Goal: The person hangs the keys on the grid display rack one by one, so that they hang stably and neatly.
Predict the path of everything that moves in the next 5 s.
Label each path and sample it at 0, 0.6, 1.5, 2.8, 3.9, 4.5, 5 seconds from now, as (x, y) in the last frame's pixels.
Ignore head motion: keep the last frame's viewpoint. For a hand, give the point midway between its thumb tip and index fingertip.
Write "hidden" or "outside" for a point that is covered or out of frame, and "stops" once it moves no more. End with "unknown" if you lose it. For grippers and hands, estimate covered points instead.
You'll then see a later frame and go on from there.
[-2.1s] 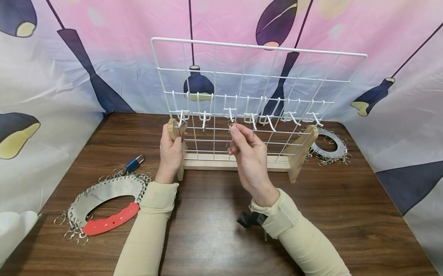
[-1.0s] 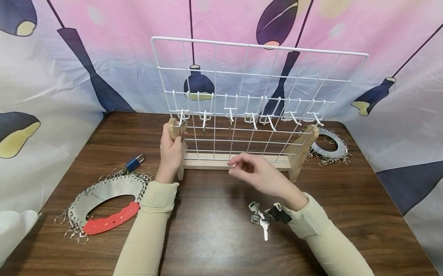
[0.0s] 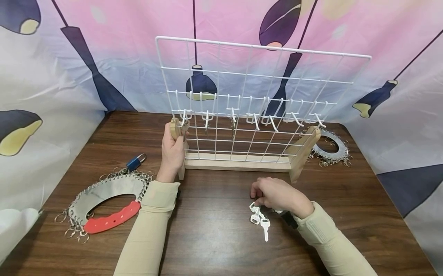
silver key on a ring: (255, 218) (255, 218) (253, 214) (249, 218) (248, 220) (247, 222) (242, 222)
right hand: (250, 203) (251, 208) (252, 203) (243, 213) (236, 213) stops

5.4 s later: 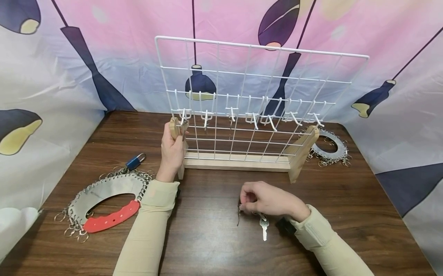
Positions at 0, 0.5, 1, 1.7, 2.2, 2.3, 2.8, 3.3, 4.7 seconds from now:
silver key on a ring: (239, 215) (236, 197) (243, 175) (252, 156) (254, 146) (254, 146) (254, 143) stops
right hand: (237, 207) (236, 189) (244, 168) (254, 149) (256, 140) (255, 140) stops

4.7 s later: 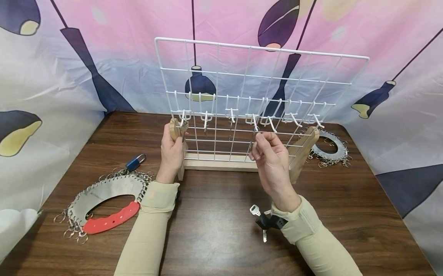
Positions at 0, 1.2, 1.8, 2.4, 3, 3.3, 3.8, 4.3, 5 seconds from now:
silver key on a ring: (257, 212) (258, 213) (258, 214) (258, 213) (260, 214) (259, 211) (251, 213) (251, 207) (252, 195)
silver key on a ring: (264, 235) (264, 235) (264, 235) (264, 235) (273, 230) stops
right hand: (253, 138) (245, 205) (247, 208) (246, 210) (246, 208) (245, 204) (245, 203) (242, 199) (247, 190)

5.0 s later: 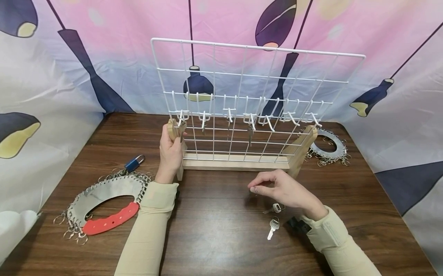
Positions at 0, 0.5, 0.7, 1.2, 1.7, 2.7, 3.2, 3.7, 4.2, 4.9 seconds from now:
silver key on a ring: (251, 195) (254, 184) (257, 170) (270, 152) (272, 147) (269, 144) (270, 143) (269, 142) (268, 140) (266, 135)
right hand: (245, 190) (252, 182) (257, 171) (272, 147) (275, 142) (273, 135) (272, 134) (271, 134) (270, 135) (274, 144)

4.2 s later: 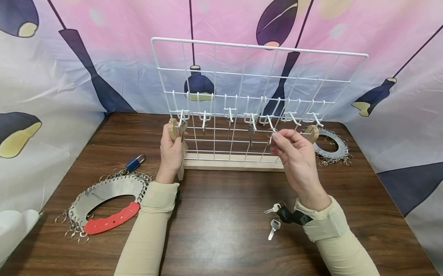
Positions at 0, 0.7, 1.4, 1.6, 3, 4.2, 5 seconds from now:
right hand: (271, 135) (275, 144) (271, 195) (274, 201) (276, 206) (276, 205) (276, 202)

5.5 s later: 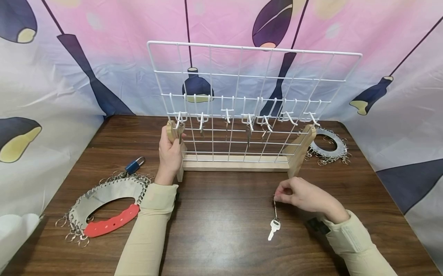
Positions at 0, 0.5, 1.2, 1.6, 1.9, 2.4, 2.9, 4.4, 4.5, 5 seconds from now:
silver key on a ring: (276, 209) (273, 186) (285, 157) (294, 147) (296, 144) (291, 139) (290, 137) (286, 134) stops
right hand: (272, 200) (271, 181) (289, 151) (298, 143) (300, 140) (295, 134) (295, 130) (284, 146) (279, 152) (265, 202)

